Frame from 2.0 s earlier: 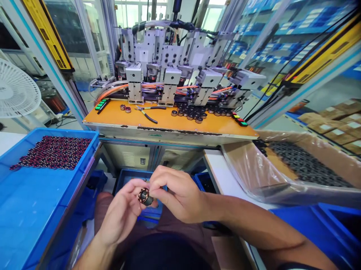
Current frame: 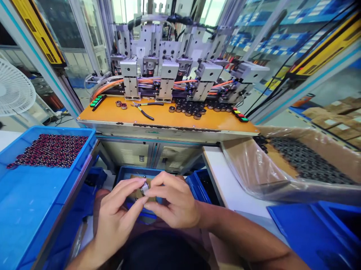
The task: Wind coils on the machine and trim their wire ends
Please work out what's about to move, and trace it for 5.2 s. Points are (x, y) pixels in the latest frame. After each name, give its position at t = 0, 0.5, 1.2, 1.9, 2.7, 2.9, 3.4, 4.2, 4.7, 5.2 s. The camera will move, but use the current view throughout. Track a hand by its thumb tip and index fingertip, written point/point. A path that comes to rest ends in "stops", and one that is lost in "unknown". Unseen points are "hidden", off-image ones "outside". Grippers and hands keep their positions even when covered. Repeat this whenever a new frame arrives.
small wire-wound stator coil: (144, 188) (138, 190) (133, 197) (115, 186) (125, 187) (125, 188) (126, 188) (125, 192) stops
green and black wire cutters: (144, 110) (144, 110) (144, 110) (148, 124) (149, 208) (149, 206) (151, 209) (154, 210) (148, 209) (149, 209)
left hand: (144, 199)/(146, 184) (139, 197)/(140, 188) (132, 207)/(139, 201) (114, 196)/(114, 189) (124, 196)/(125, 188) (124, 196)/(126, 189) (124, 198)/(126, 190) (124, 203)/(110, 198) (121, 206)/(110, 201) (121, 207)/(110, 200)
right hand: (147, 203)/(146, 197) (165, 180)/(168, 190) (141, 161)/(145, 164) (155, 138)/(150, 124) (161, 236)/(139, 199) (162, 233)/(140, 197) (160, 235)/(138, 211) (169, 241)/(148, 202) (163, 244)/(137, 207) (162, 243)/(140, 221)

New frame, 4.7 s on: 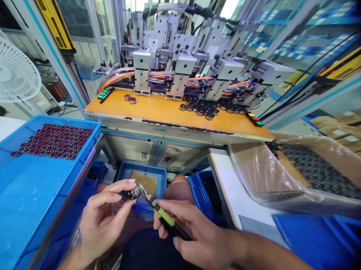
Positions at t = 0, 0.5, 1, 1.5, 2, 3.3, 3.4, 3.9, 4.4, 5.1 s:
small wire-wound stator coil: (134, 193) (134, 193) (101, 199) (10, 194) (15, 164) hidden hidden hidden hidden hidden
green and black wire cutters: (160, 210) (159, 209) (155, 179) (148, 108) (148, 108) (147, 107) (148, 107) (145, 103) (151, 95) (151, 95)
left hand: (128, 204)/(119, 200) (128, 205)/(120, 199) (99, 204)/(100, 193) (14, 189)/(15, 186) (23, 160)/(17, 160) (44, 143)/(39, 139) (46, 142)/(40, 137) (53, 113)/(46, 105) (122, 83)/(121, 82) (125, 92)/(124, 89)
right hand: (174, 248)/(147, 207) (171, 246)/(149, 222) (164, 189)/(147, 172) (149, 112)/(153, 107) (150, 112)/(154, 109) (150, 111)/(153, 108) (150, 111)/(153, 108) (148, 108)/(150, 107) (147, 101)/(151, 98) (146, 104)/(149, 100)

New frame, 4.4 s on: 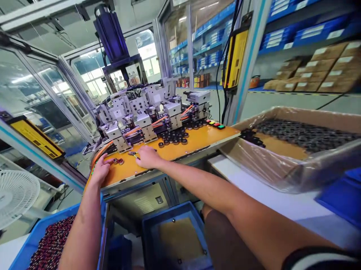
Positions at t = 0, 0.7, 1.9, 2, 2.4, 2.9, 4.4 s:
green and black wire cutters: (136, 155) (136, 156) (141, 164) stops
small wire-wound stator coil: (116, 160) (117, 167) (97, 224) (108, 244) outside outside outside
left hand: (112, 156)/(111, 154) (116, 163)/(115, 160) (104, 226)/(85, 220) (113, 248)/(90, 237) outside outside/(133, 268) outside
right hand: (136, 159)/(138, 155) (136, 162)/(138, 157) (118, 192)/(107, 182) (118, 202)/(109, 191) outside outside outside

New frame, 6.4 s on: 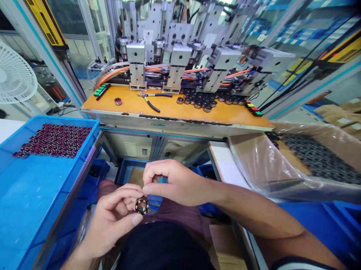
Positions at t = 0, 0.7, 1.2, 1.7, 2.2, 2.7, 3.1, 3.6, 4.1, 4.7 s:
small wire-wound stator coil: (142, 205) (141, 208) (139, 210) (139, 215) (137, 216) (139, 210) (142, 198) (141, 197) (143, 205) (143, 198)
left hand: (142, 215)/(144, 197) (138, 218)/(142, 196) (141, 224)/(142, 198) (140, 232)/(143, 208) (137, 234)/(141, 209) (141, 224)/(142, 200) (138, 206)/(144, 192) (133, 223)/(132, 218) (140, 206)/(149, 202) (133, 228)/(124, 211)
right hand: (140, 193)/(147, 194) (149, 203)/(148, 209) (149, 207)/(151, 215) (161, 209)/(152, 204) (148, 221)/(147, 216) (148, 205)/(145, 208) (152, 200)/(151, 203) (152, 192)/(150, 198) (154, 208)/(151, 208) (155, 190)/(153, 196)

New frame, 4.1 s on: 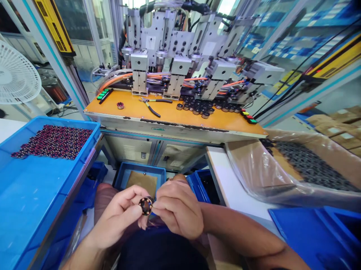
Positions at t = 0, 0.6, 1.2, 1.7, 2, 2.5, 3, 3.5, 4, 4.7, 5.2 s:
small wire-wound stator coil: (146, 205) (146, 199) (148, 198) (144, 215) (141, 196) (147, 201) (149, 195) (143, 189) (152, 180) (151, 187) (144, 187)
left hand: (142, 206)/(150, 204) (136, 228)/(127, 211) (148, 208)/(150, 195) (132, 208)/(152, 209) (142, 208)/(140, 194) (137, 197)/(154, 205) (144, 201)/(135, 201) (140, 198)/(138, 191) (129, 179)/(129, 171) (148, 196)/(152, 183) (143, 196)/(147, 187)
right hand: (156, 209)/(153, 209) (157, 191)/(155, 197) (161, 201)/(157, 205) (156, 209)/(153, 213) (155, 195)/(151, 198) (155, 195)/(155, 202) (158, 185)/(159, 194) (145, 202)/(156, 198) (155, 182)/(154, 177) (159, 195)/(157, 196) (179, 172)/(180, 180)

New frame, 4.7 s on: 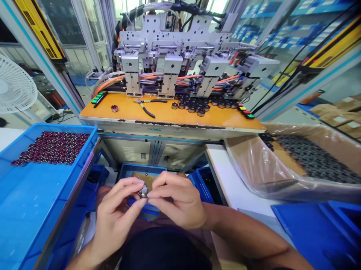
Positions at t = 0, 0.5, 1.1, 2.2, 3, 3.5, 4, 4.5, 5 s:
green and black wire cutters: (146, 106) (146, 106) (146, 106) (160, 197) (149, 208) (154, 202) (153, 212) (151, 210) (151, 195)
small wire-wound stator coil: (143, 191) (138, 191) (134, 200) (121, 185) (123, 187) (122, 191) (125, 192) (126, 193) (117, 193)
left hand: (142, 200)/(145, 187) (137, 200)/(140, 191) (131, 211)/(139, 207) (119, 195)/(120, 190) (122, 196)/(124, 190) (121, 200)/(120, 197) (123, 205)/(108, 200) (123, 206)/(111, 199) (117, 199)/(111, 187)
right hand: (150, 199)/(148, 201) (173, 174)/(174, 182) (145, 200)/(152, 211) (165, 219)/(154, 190) (159, 238)/(137, 203) (162, 227)/(145, 194) (166, 242)/(142, 203) (162, 245)/(137, 212) (159, 212)/(140, 197)

